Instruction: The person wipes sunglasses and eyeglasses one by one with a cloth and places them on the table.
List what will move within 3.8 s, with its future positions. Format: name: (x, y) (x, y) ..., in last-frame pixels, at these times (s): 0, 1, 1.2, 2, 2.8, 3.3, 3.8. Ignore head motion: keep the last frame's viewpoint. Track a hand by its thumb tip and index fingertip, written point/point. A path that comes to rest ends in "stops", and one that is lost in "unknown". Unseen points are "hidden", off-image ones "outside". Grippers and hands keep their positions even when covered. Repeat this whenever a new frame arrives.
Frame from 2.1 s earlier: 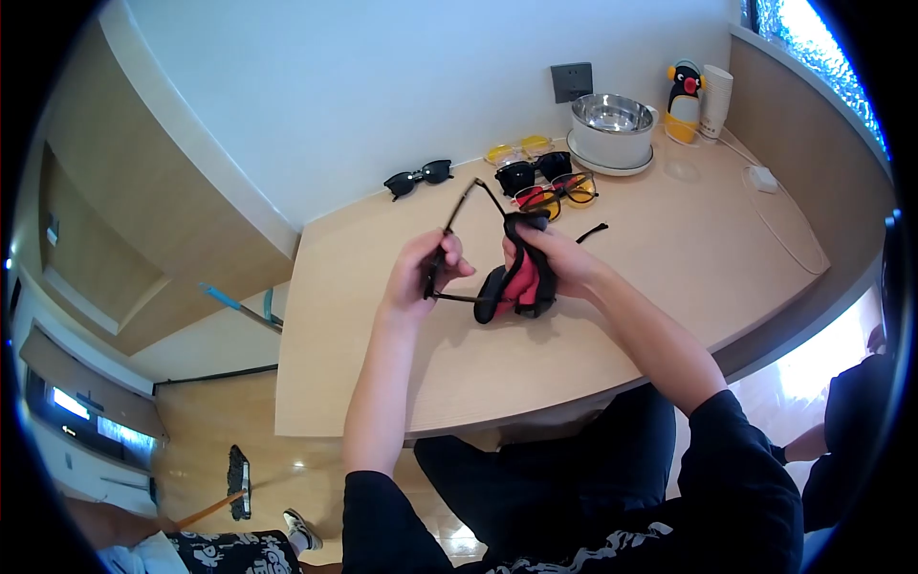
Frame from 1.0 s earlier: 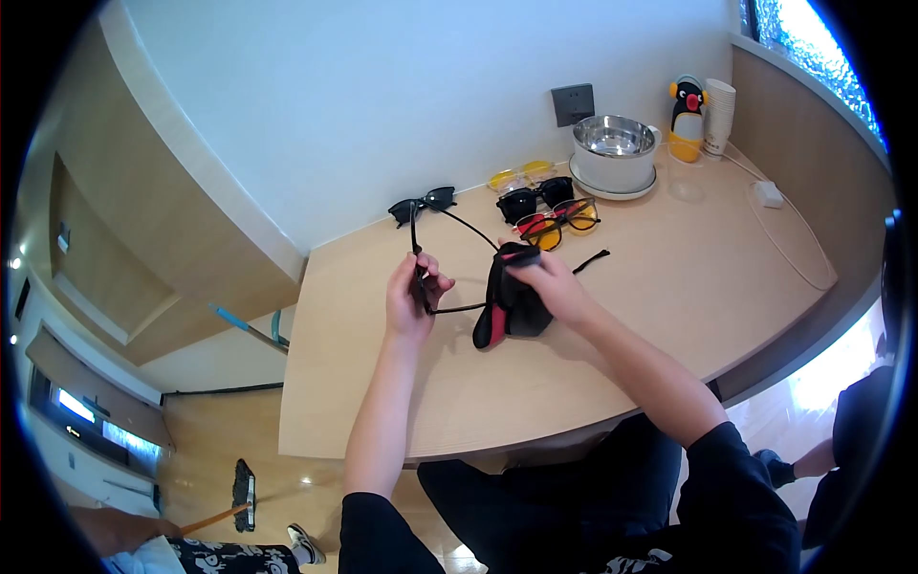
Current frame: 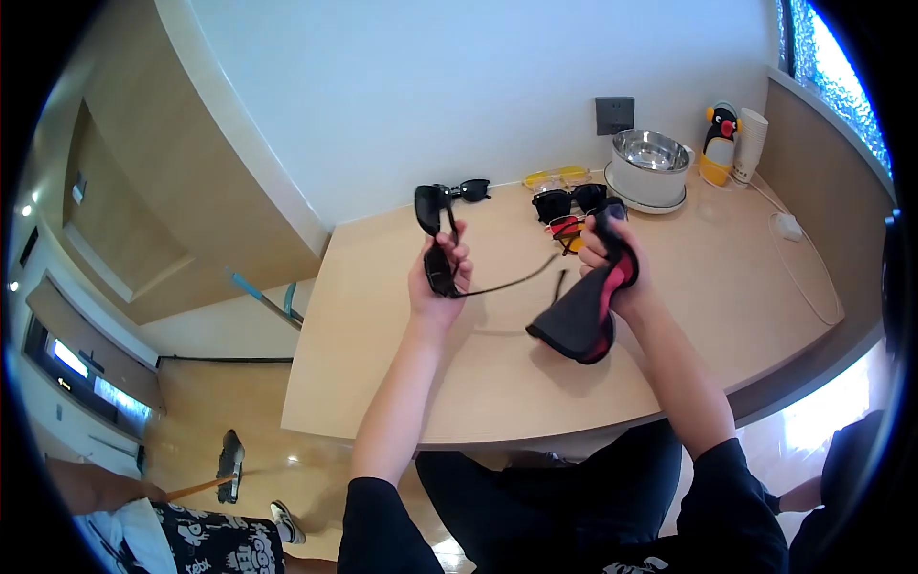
black sunglasses: (436, 241) (476, 262) (488, 253) (461, 217) (470, 194) (457, 199) (457, 199)
pink and gray cleaning cloth: (591, 297) (559, 338) stops
round orange-lens glasses: (575, 241) (575, 241) (575, 241) (575, 241) (575, 241) (575, 241) (585, 224)
left hand: (427, 237)/(442, 238) (476, 261)/(472, 254) (484, 253)/(481, 244) (458, 213)/(457, 207) (459, 196)/(461, 178) (584, 208)/(575, 204) (598, 224)/(589, 227)
right hand: (616, 222)/(601, 232) (529, 282)/(531, 286) (531, 284)/(531, 288) (528, 288)/(532, 293) (530, 287)/(533, 292) (527, 287)/(531, 291) (517, 283)/(526, 282)

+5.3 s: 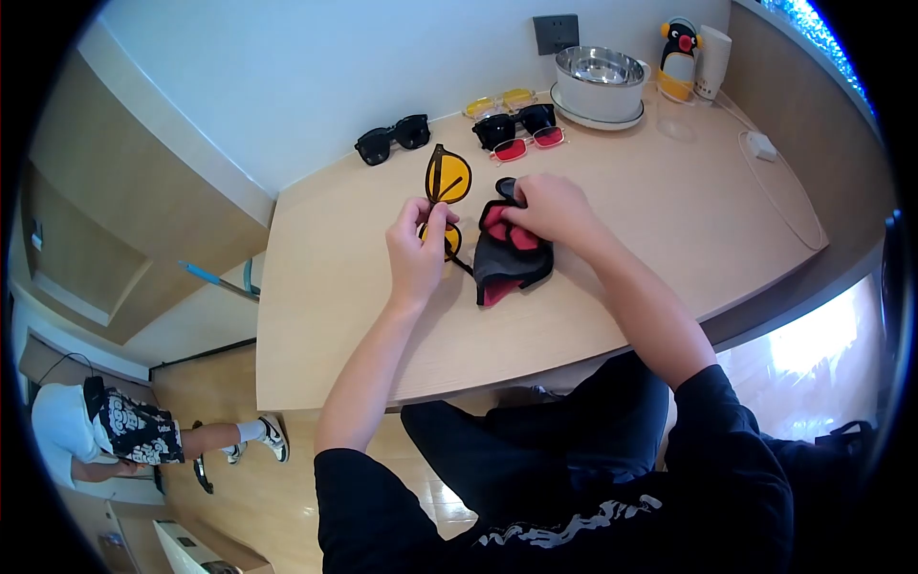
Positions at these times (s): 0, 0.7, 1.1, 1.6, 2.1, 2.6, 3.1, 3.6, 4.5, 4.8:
pink and gray cleaning cloth: (509, 253) (525, 174) (451, 213) (435, 212) (469, 198) (451, 216) (487, 180) (470, 202) (474, 191) (477, 191)
round orange-lens glasses: (443, 205) (462, 206) (463, 152) (451, 153) (463, 244) (458, 160) (463, 209) (430, 199) (438, 199) hidden
left hand: (441, 206)/(443, 216) (460, 206)/(457, 221) (465, 210)/(458, 180) (453, 199)/(443, 179) (459, 211)/(470, 209) (457, 207)/(461, 192) (467, 197)/(481, 204) (451, 210)/(464, 217) stops
right hand: (509, 217)/(534, 208) (570, 102)/(552, 97) (474, 172)/(467, 168) (462, 184)/(453, 181) (487, 162)/(477, 165) (460, 199)/(449, 191) (501, 147)/(482, 153) (470, 193)/(463, 175) (472, 185)/(465, 180) (470, 179)/(463, 177)

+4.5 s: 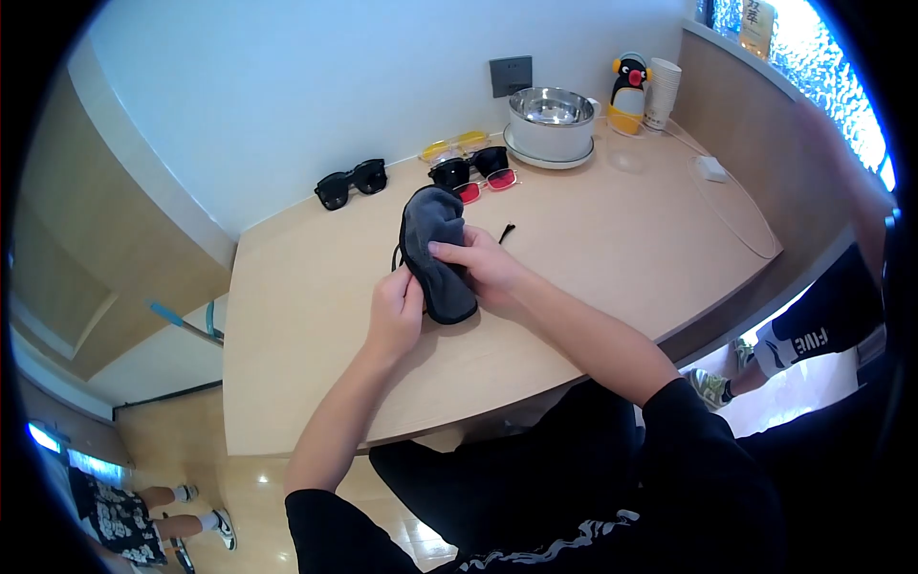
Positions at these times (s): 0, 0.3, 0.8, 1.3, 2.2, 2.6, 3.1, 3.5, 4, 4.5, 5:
pink and gray cleaning cloth: (435, 250) (438, 250) (417, 245) (391, 248) (470, 218) (470, 236) (461, 229) (452, 229) (469, 239) (479, 244) (479, 253)
round orange-lens glasses: (397, 258) hidden hidden hidden (431, 264) (420, 265) (405, 254) (398, 251) (390, 254) (392, 256) (420, 262)
left hand: (417, 274)/(427, 273) (415, 273)/(425, 270) (328, 233)/(358, 220) (294, 244)/(321, 228) (419, 272)/(435, 287) (411, 272)/(431, 287) (400, 255)/(417, 267) (386, 253)/(409, 264) (378, 256)/(405, 265) (381, 256)/(406, 269) (407, 264)/(428, 280)
right hand: (433, 245)/(424, 237) (431, 239)/(423, 234) (347, 387)/(354, 374) (303, 409)/(303, 392) (488, 182)/(461, 193) (502, 189)/(452, 204) (471, 213)/(451, 214) (482, 201)/(446, 198) (450, 265)/(448, 251) (457, 255)/(455, 244) (463, 224)/(444, 224)

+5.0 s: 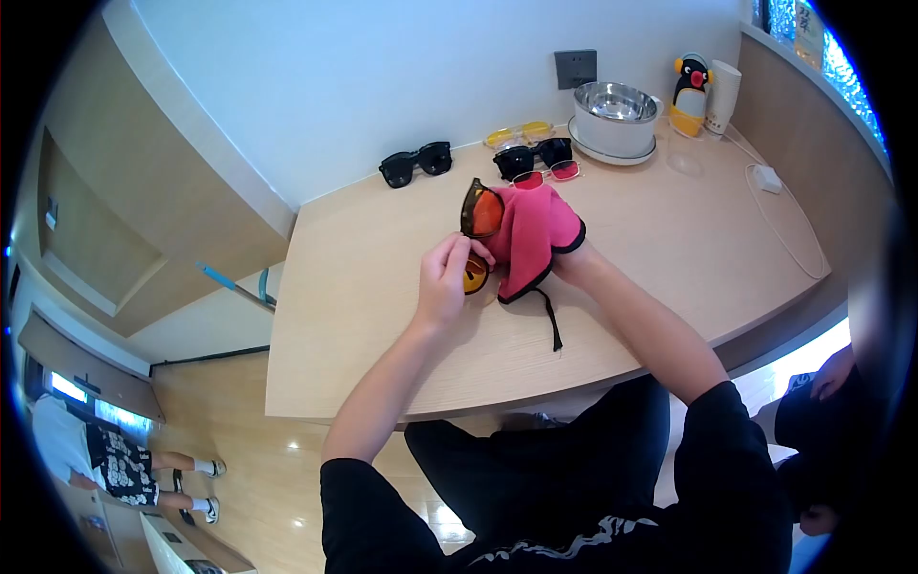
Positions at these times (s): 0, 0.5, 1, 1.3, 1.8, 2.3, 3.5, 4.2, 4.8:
pink and gray cleaning cloth: (534, 235) (522, 247) (540, 232) (524, 248) (527, 246) (529, 249) (509, 270) (509, 264) (507, 273)
round orange-lens glasses: (476, 238) (491, 238) (500, 258) (490, 241) (493, 237) (493, 241) (462, 223) (463, 223) (450, 222)
left hand: (464, 239)/(483, 257) (483, 248)/(499, 258) (497, 256)/(500, 262) (483, 256)/(488, 261) (487, 251)/(492, 258) (483, 254)/(485, 261) (454, 233)/(484, 228) (462, 233)/(488, 224) (439, 225)/(467, 219)
right hand: (521, 206)/(503, 205) (493, 245)/(489, 248) (518, 216)/(519, 222) (495, 243)/(493, 244) (500, 239)/(504, 247) (498, 245)/(504, 255) (483, 285)/(475, 279) (483, 270)/(478, 264) (473, 293)/(466, 281)

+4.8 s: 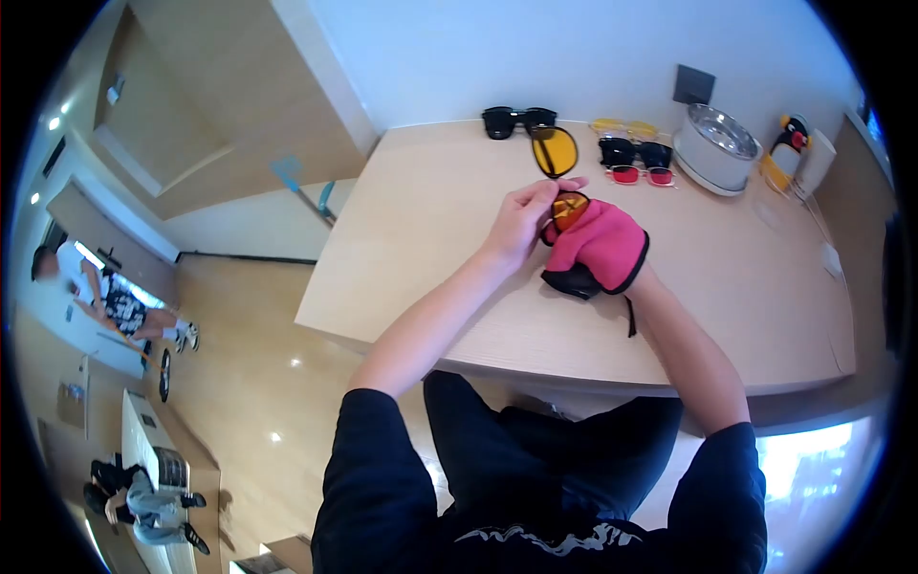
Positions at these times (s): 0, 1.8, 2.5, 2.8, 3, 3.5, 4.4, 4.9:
pink and gray cleaning cloth: (597, 248) (625, 216) (630, 221) (630, 232) (629, 234) (608, 244) (616, 239) (614, 247)
round orange-lens glasses: (559, 182) (513, 165) (565, 215) (574, 226) (566, 224) (539, 183) (525, 167) (544, 183)
left hand: (550, 181)/(575, 185) (502, 157)/(515, 169) (552, 196)/(559, 215) (570, 213)/(573, 234) (564, 209)/(567, 232) (532, 176)/(542, 195) (513, 162)/(528, 179) (537, 175)/(548, 197)
right hand: (560, 257)/(556, 243) (622, 201)/(608, 191) (635, 183)/(604, 192) (620, 180)/(599, 195) (629, 184)/(610, 194) (609, 207)/(593, 222) (608, 215)/(600, 215) (583, 258)/(579, 233)

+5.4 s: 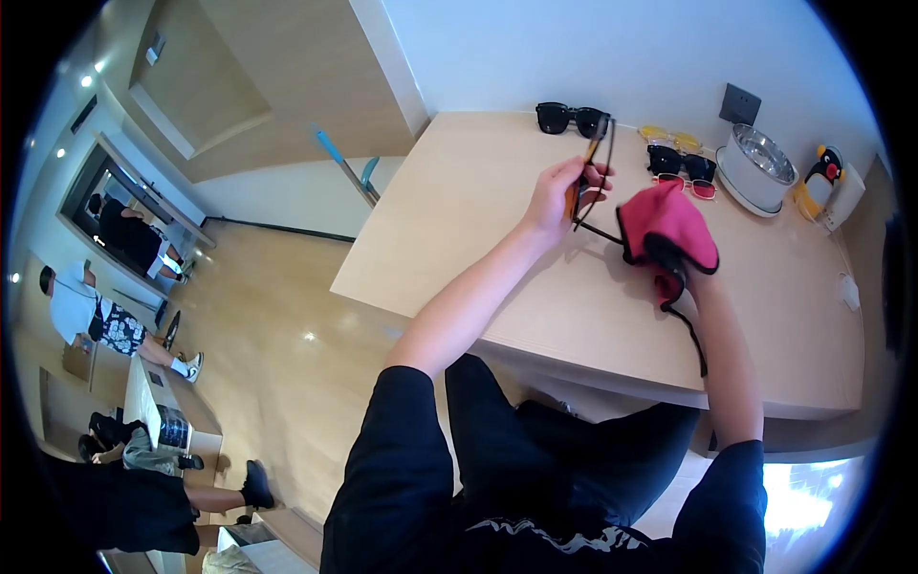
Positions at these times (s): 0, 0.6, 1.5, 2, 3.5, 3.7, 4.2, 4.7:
pink and gray cleaning cloth: (666, 234) (658, 253) (639, 246) (636, 246) (648, 249) (651, 244) (718, 207) (676, 222)
round orange-lens glasses: (587, 169) (633, 212) (601, 140) (594, 133) (607, 137) stops
red-lens glasses: (687, 185) (687, 185) (687, 185) (687, 185) (629, 147) (588, 162) (587, 176) (622, 209)
left hand: (576, 157)/(591, 177) (620, 200)/(629, 214) (575, 132)/(575, 129) (569, 127)/(568, 125) (632, 145)/(631, 153) (593, 154)/(600, 161) (592, 169)/(616, 170) (620, 201)/(623, 215)
right hand: (658, 224)/(654, 204) (633, 235)/(627, 221) (625, 238)/(631, 215) (626, 238)/(633, 223) (632, 239)/(626, 222) (639, 231)/(634, 211) (689, 192)/(693, 176) (667, 203)/(649, 201)

